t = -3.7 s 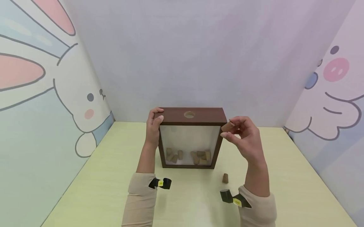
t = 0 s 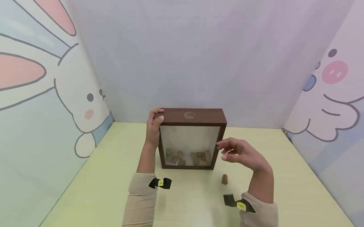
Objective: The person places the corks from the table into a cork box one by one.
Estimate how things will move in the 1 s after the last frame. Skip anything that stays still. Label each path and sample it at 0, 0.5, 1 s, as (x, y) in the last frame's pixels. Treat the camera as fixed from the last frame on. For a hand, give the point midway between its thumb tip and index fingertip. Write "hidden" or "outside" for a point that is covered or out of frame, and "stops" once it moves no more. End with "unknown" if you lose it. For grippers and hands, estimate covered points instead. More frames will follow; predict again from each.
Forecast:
right hand: (222, 153) (224, 168) (225, 173)

